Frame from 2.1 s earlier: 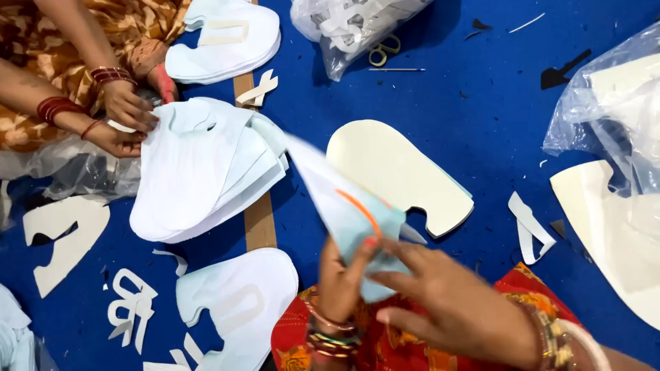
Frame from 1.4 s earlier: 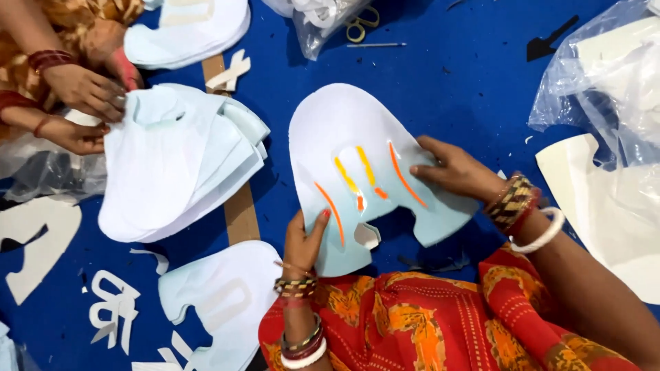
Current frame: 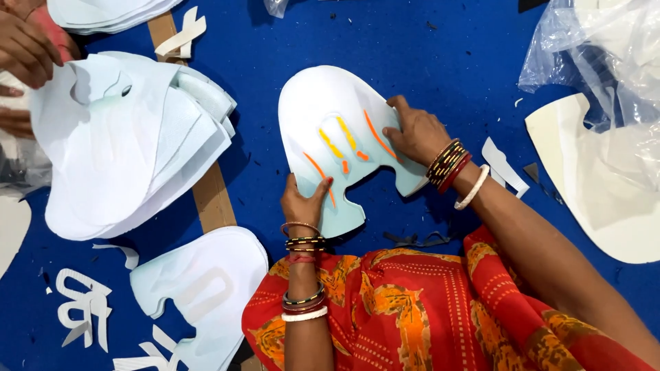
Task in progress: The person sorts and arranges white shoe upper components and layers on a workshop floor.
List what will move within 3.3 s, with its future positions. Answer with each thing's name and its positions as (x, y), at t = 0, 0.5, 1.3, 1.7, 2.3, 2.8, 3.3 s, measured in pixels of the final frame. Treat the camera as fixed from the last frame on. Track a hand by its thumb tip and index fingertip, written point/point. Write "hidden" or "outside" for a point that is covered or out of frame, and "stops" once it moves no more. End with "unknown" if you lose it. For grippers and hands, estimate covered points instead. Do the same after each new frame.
white and blue shoe upper with orange stripes: (340, 142) (344, 141) (343, 137) (344, 139) (344, 141) (339, 130) (340, 129)
left hand: (332, 178)/(309, 173) (331, 178)/(309, 177) (334, 193)/(279, 165) (330, 210)/(302, 188) (378, 165)/(353, 134) (348, 162)/(298, 140) (367, 171)/(291, 143)
right hand: (385, 131)/(392, 104) (413, 161)/(409, 100) (383, 147)/(384, 108) (382, 151)/(382, 115) (387, 155)/(386, 118) (353, 175)/(339, 134) (313, 158)/(287, 133)

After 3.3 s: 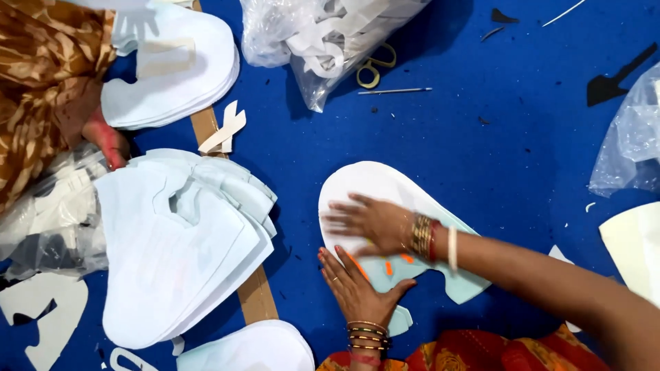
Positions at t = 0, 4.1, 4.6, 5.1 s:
plastic bag of cream lining sheets: (634, 185) outside outside outside
left hand: (415, 278)/(332, 247) (340, 227)/(332, 216) unknown
right hand: (356, 260)/(327, 232) outside outside outside

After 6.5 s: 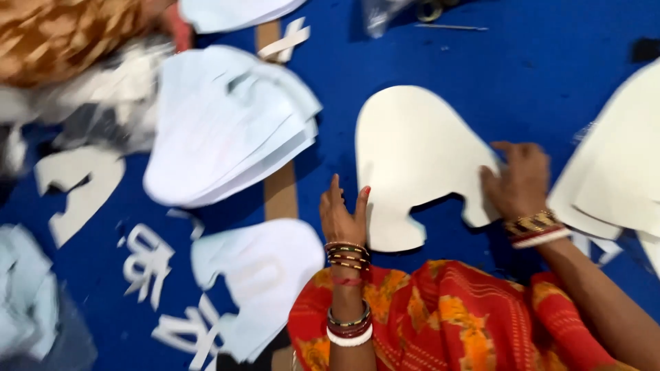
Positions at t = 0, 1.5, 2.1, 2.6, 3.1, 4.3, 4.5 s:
cream lining sheet: (423, 160) (452, 150) stops
white and blue shoe upper with orange stripes: hidden hidden (289, 253) (142, 328) outside (443, 253) (455, 253)
white and blue shoe upper with orange stripes: (258, 278) (274, 259) (296, 250) (141, 327) outside outside outside
left hand: (368, 196)/(334, 180) (327, 242)/(319, 242) (266, 269)/(269, 266) outside/(17, 365) outside (442, 287)/(397, 256) (446, 289)/(396, 253)
right hand: (484, 171)/(497, 146) (325, 234)/(325, 240) (327, 235)/(329, 238) (337, 235)/(342, 237) (322, 236)/(333, 228) (475, 323)/(481, 292) (474, 317)/(482, 291)

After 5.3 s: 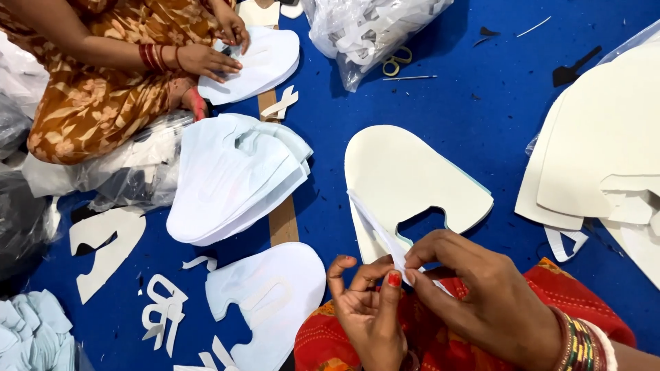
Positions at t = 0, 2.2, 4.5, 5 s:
white and blue shoe upper with orange stripes: (387, 240) (437, 191) hidden (260, 226)
white and blue shoe upper with orange stripes: (387, 240) (416, 193) outside outside
right hand: (411, 280)/(410, 265) (452, 157)/(441, 141) outside (510, 183)/(574, 93)

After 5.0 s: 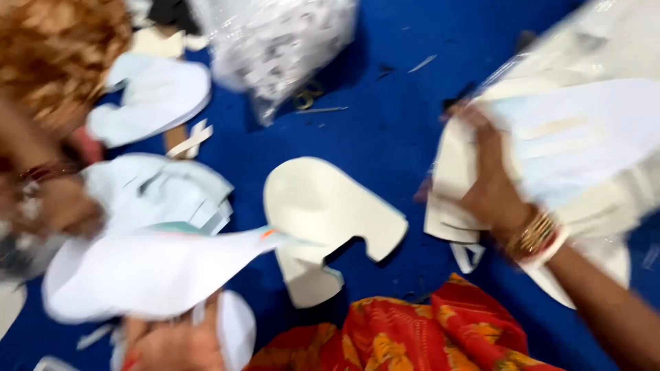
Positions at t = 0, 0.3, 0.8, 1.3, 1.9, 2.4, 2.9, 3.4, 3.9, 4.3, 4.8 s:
white and blue shoe upper with orange stripes: (155, 273) (236, 252) (312, 235) (288, 240) (314, 208) (320, 212) stops
left hand: outside/(176, 321) (200, 328)/(185, 251) (216, 261)/(220, 237) (295, 311)/(301, 268) (296, 256)/(289, 244) (308, 251)/(296, 243) (308, 251)/(295, 243) (309, 255)/(271, 233) (315, 272)/(303, 252) (316, 273)/(303, 253) (322, 274)/(300, 256)
right hand: (419, 197)/(465, 111) (326, 222)/(322, 189) (376, 236)/(369, 208) (361, 233)/(358, 170) (367, 209)/(374, 184) (366, 213)/(374, 194) (363, 213)/(371, 192) (373, 232)/(377, 177) (383, 228)/(373, 208) (383, 228)/(376, 212) (379, 222)/(381, 196)

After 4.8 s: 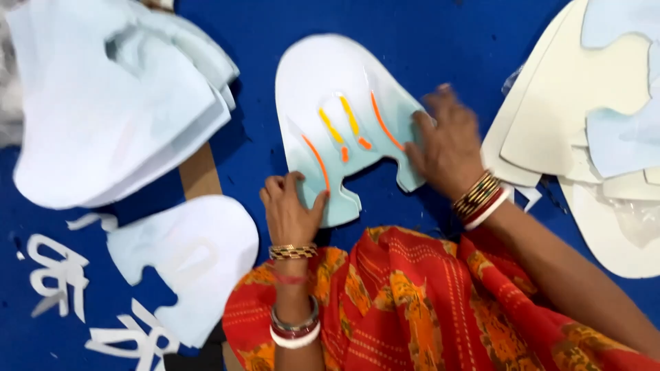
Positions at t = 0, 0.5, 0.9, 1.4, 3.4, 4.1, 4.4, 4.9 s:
white and blue shoe upper with orange stripes: (340, 124) (328, 129) (327, 124) (329, 122) (330, 139) hidden hidden hidden
white and blue shoe upper with orange stripes: (634, 93) (634, 93) (634, 93) (634, 93) (634, 93) (634, 93) outside outside
cream lining sheet: hidden hidden hidden hidden (535, 157) (337, 136) (330, 136) (346, 137)
left hand: (330, 201)/(306, 178) (351, 173)/(317, 139) (358, 176)/(316, 141) (360, 184)/(323, 146) (318, 210)/(353, 171) (293, 190)/(278, 178) (287, 189)/(273, 178) (301, 181)/(287, 166)
right hand: (408, 146)/(417, 113) (355, 133)/(364, 85) (307, 109)/(297, 59) (295, 65)/(296, 12) outside (435, 155)/(436, 131) (607, 109)/outside outside

